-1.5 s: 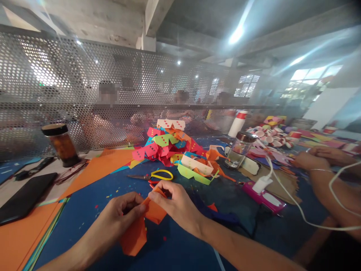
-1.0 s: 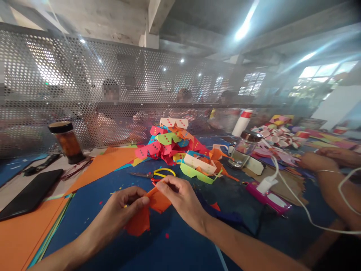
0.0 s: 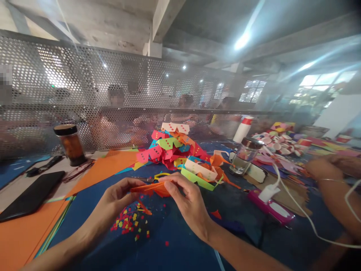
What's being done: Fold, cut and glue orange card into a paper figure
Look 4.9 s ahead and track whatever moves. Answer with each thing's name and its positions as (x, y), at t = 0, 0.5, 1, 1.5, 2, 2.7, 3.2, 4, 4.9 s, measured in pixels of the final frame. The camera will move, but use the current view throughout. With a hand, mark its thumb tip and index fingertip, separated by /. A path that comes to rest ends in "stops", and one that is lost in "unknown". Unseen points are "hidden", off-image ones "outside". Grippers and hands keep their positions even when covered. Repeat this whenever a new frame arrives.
orange card glasses cutout: (152, 189) (151, 196) (152, 193) (146, 199) (145, 214) (147, 215) (152, 211) (151, 212) (151, 214)
left hand: (142, 191)/(144, 186) (134, 184)/(129, 181) (145, 189)/(140, 194) (144, 195)/(136, 197) (147, 204)/(144, 208) (148, 198)/(140, 209) (145, 199)/(140, 207) (146, 198)/(140, 209) (148, 200)/(139, 212)
right hand: (166, 181)/(159, 182) (154, 214)/(144, 207) (148, 224)/(138, 219) (158, 210)/(151, 197) (160, 188)/(155, 191) (162, 191)/(167, 197) (170, 191)/(174, 197) (169, 193)/(173, 199) (169, 196)/(172, 202)

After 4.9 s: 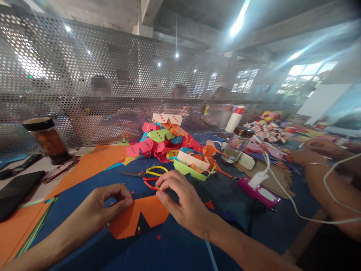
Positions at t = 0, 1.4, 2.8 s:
orange card glasses cutout: (139, 212) (138, 216) (112, 208)
left hand: (136, 197)/(127, 209) (139, 201)/(132, 212) (117, 195)/(112, 202)
right hand: (159, 191)/(163, 197) (158, 197)/(161, 201) (158, 196)/(154, 195)

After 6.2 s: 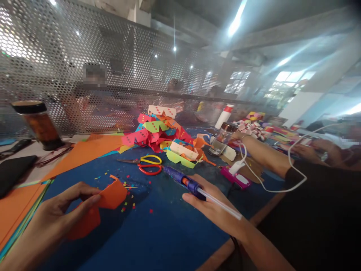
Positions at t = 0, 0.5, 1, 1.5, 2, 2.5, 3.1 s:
orange card glasses cutout: (100, 205) (97, 198) (98, 199) (99, 195) stops
blue hot glue gun: (186, 183) (135, 182) (137, 188) (136, 191) (138, 196) stops
left hand: (101, 196)/(100, 196) (99, 184)/(98, 191) (103, 185)/(105, 189) (100, 183)/(103, 187) (100, 182)/(102, 189) stops
right hand: (184, 193)/(182, 185) (131, 200)/(136, 196) (133, 200)/(134, 198) (133, 204)/(139, 201) (140, 204)/(141, 201) stops

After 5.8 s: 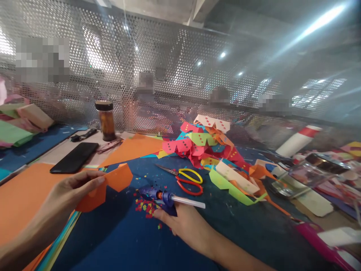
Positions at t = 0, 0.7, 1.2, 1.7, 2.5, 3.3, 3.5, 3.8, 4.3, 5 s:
blue hot glue gun: (159, 196) (156, 198) (155, 198) (157, 198) (163, 195) (164, 197) (165, 197) (165, 196) (167, 195) (168, 198)
right hand: (154, 210)/(154, 206) (152, 213)/(151, 206) (151, 212)/(152, 204) (152, 211)/(154, 208) (158, 210)/(159, 205) (161, 213)/(163, 211) (164, 213)/(164, 211) (163, 212)/(165, 209) (163, 209)/(163, 205) (160, 211)/(165, 218)

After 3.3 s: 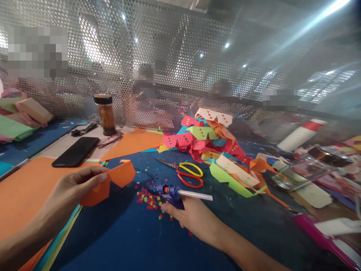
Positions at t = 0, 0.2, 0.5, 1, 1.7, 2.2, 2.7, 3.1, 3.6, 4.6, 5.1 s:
orange card glasses cutout: (109, 181) (109, 181) (109, 181) (110, 181) (110, 181) (110, 180) (108, 178) (109, 178) (108, 178) (117, 194) (117, 194)
blue hot glue gun: (165, 190) (165, 190) (166, 188) (168, 187) (169, 190) (161, 193) (156, 190) (155, 190) (161, 188) (165, 205) (163, 206)
left hand: (108, 173)/(108, 172) (109, 173)/(108, 172) (110, 173)/(108, 173) (110, 174)/(109, 174) (110, 175)/(109, 174) (108, 172)/(107, 172) (108, 170)/(106, 170) (107, 170)/(106, 170) (107, 170)/(107, 170) (118, 184)/(118, 186) (116, 186)/(116, 189)
right hand: (162, 204)/(164, 203) (164, 204)/(165, 202) (164, 203)/(165, 200) (164, 200)/(164, 197) (161, 202)/(166, 209) (155, 203)/(157, 205) (152, 201)/(156, 203) (151, 201)/(154, 203) (154, 201)/(158, 202) (156, 215)/(160, 213) (158, 214)/(166, 217)

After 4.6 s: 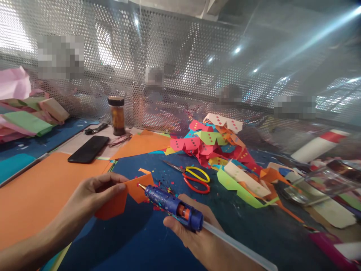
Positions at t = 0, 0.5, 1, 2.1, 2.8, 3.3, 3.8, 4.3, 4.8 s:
right hand: (165, 216)/(167, 215) (166, 216)/(173, 219) (166, 216)/(178, 221) stops

